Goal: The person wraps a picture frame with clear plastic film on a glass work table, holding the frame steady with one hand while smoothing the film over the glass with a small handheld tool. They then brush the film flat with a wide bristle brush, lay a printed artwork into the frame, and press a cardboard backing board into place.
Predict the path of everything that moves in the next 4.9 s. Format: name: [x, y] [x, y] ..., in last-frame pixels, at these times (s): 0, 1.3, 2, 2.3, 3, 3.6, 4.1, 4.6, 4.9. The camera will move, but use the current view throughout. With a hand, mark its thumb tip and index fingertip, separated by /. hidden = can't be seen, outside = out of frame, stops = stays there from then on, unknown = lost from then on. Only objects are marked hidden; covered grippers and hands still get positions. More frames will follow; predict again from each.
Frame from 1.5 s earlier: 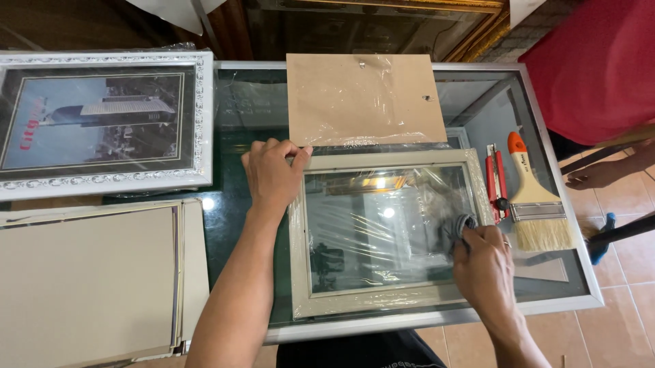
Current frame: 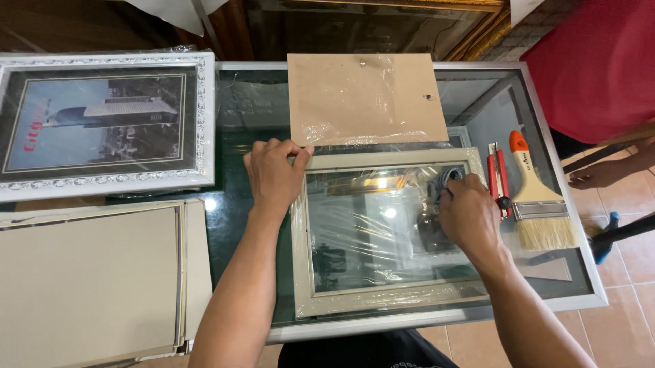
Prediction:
gray-blue striped cloth: [448, 180] [392, 206] [358, 203] [450, 190] [439, 196] [409, 207] [424, 216] [371, 187] [308, 175]
right hand: [443, 198]/[448, 196] [398, 216]/[396, 211] [368, 222]/[364, 219] [446, 207]/[452, 204] [436, 211]/[441, 207] [412, 225]/[409, 217] [428, 231]/[428, 227] [377, 205]/[376, 190] [320, 190]/[311, 185]

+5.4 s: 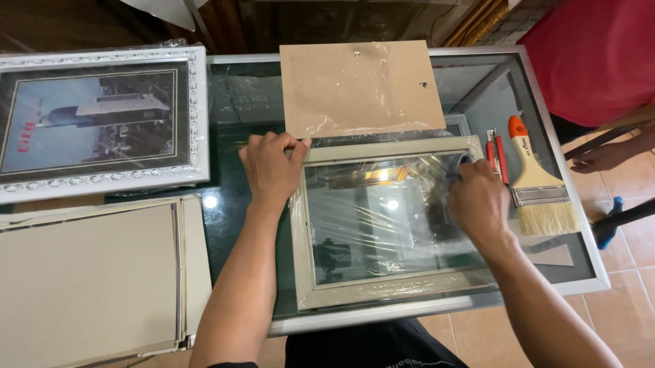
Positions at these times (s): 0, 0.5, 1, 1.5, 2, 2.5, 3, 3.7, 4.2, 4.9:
gray-blue striped cloth: [460, 168] [340, 242] [330, 239] [429, 191] [422, 164] [464, 234] [356, 232] [351, 193] [336, 181] [383, 262]
left hand: [308, 143]/[300, 154] [311, 144]/[300, 156] [309, 141]/[299, 154] [310, 144]/[301, 154] [310, 143]/[301, 155] [308, 142]/[298, 155] [307, 143]/[296, 155] [308, 145]/[301, 155] [311, 145]/[302, 156] [335, 179]/[337, 164]
right hand: [457, 186]/[461, 181] [347, 255]/[337, 244] [336, 261]/[328, 236] [426, 208]/[427, 199] [429, 186]/[427, 175] [473, 255]/[472, 244] [367, 248]/[357, 222] [361, 218]/[352, 186] [343, 204]/[337, 188] [403, 272]/[393, 249]

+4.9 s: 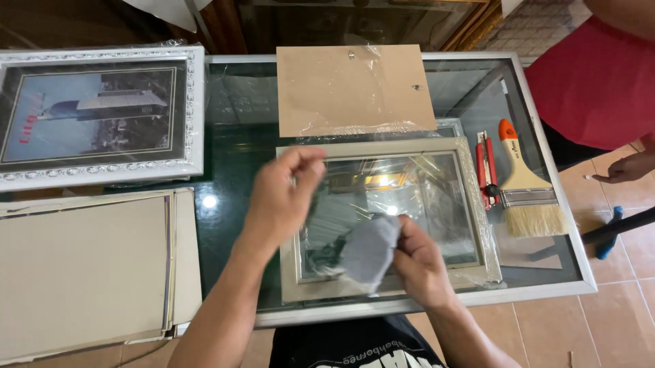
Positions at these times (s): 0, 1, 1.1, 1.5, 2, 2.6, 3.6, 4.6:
gray-blue striped cloth: [369, 250] [388, 297] [387, 292] [301, 190] [326, 167] [310, 174] [403, 188] [390, 231]
left hand: [322, 169]/[326, 156] [381, 309]/[362, 303] [381, 304]/[362, 297] [298, 193]/[297, 176] [326, 180]/[318, 170] [313, 188]/[309, 174] [454, 169]/[449, 168] [350, 206]/[362, 168]
right hand: [389, 261]/[378, 238] [377, 284]/[378, 263] [377, 283]/[380, 258] [475, 179]/[479, 170] [469, 182]/[461, 160] [468, 186]/[458, 161] [470, 177]/[465, 160] [401, 246]/[388, 214]

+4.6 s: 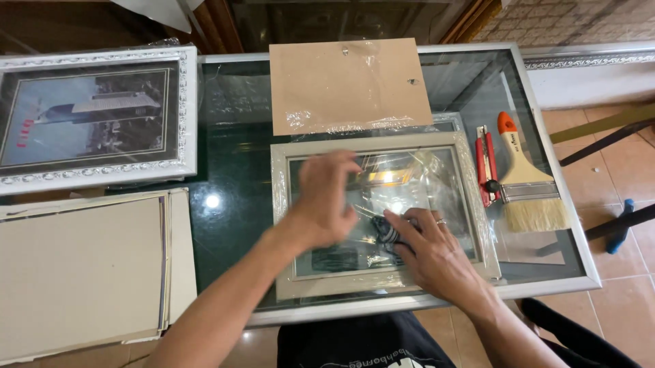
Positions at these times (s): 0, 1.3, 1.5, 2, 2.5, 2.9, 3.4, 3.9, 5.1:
gray-blue striped cloth: [388, 230] [292, 210] [412, 174] [290, 172] [424, 216] [317, 198] [293, 179] [410, 190] [450, 86]
left hand: [348, 205]/[359, 167] [292, 144]/[287, 147] [291, 144]/[287, 147] [294, 145]/[287, 148] [290, 146]/[286, 147] [295, 145]/[290, 147] [297, 146]/[289, 149] [293, 146]/[287, 150] [284, 145]/[281, 144]
right hand: [399, 246]/[386, 213] [310, 226]/[304, 215] [428, 192]/[427, 168] [312, 177]/[305, 168] [446, 233]/[443, 219] [319, 219]/[320, 214] [304, 197]/[302, 190] [409, 208]/[418, 201] [507, 159]/[522, 165]

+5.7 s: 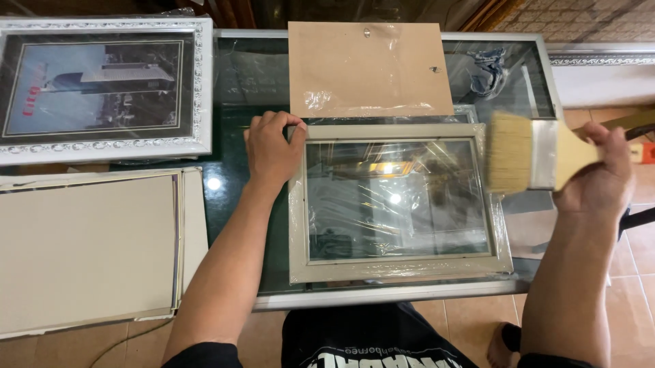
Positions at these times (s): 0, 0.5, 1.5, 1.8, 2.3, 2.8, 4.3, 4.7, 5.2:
wide bristle brush with orange-tipped handle: [569, 154] [385, 148] [523, 178] [457, 248] [403, 267] [354, 219] [452, 166] [447, 167] [324, 167]
left hand: [302, 127]/[299, 128] [299, 129]/[296, 129] [308, 130]/[300, 126] [307, 133]/[297, 130] [306, 133]/[296, 129] [299, 124]/[296, 128] [466, 161]/[470, 152] [457, 167]/[457, 159] [330, 154]/[327, 157]
right hand: [623, 130]/[613, 136] [374, 152]/[371, 133] [529, 191]/[533, 163] [463, 268]/[430, 248] [412, 278]/[392, 274] [359, 235]/[346, 234] [494, 176]/[490, 144] [467, 187]/[483, 151] [463, 187]/[483, 149]

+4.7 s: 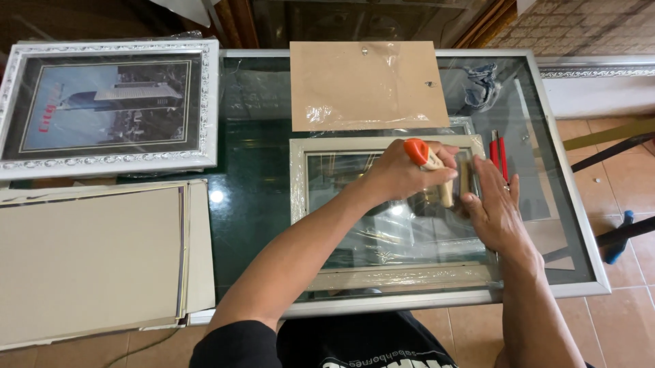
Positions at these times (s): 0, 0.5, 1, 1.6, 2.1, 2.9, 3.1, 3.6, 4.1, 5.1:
wide bristle brush with orange-tipped handle: [440, 176] [323, 173] [436, 165] [424, 199] [288, 214] [279, 217] [320, 216] [324, 213] [411, 161] [538, 185]
left hand: [450, 176]/[450, 168] [330, 162]/[326, 165] [446, 164]/[443, 162] [432, 200]/[437, 191] [302, 219]/[310, 211] [276, 229]/[286, 205] [322, 230]/[326, 200] [304, 140]/[302, 138] [315, 147]/[304, 138] [316, 147]/[304, 139]
right hand: [462, 195]/[476, 162] [458, 196]/[476, 159] [484, 186]/[505, 151] [495, 188]/[505, 149] [481, 188]/[501, 154] [475, 186]/[496, 152] [398, 231]/[421, 162] [332, 214]/[317, 203] [410, 174]/[408, 148] [552, 194]/[556, 177]

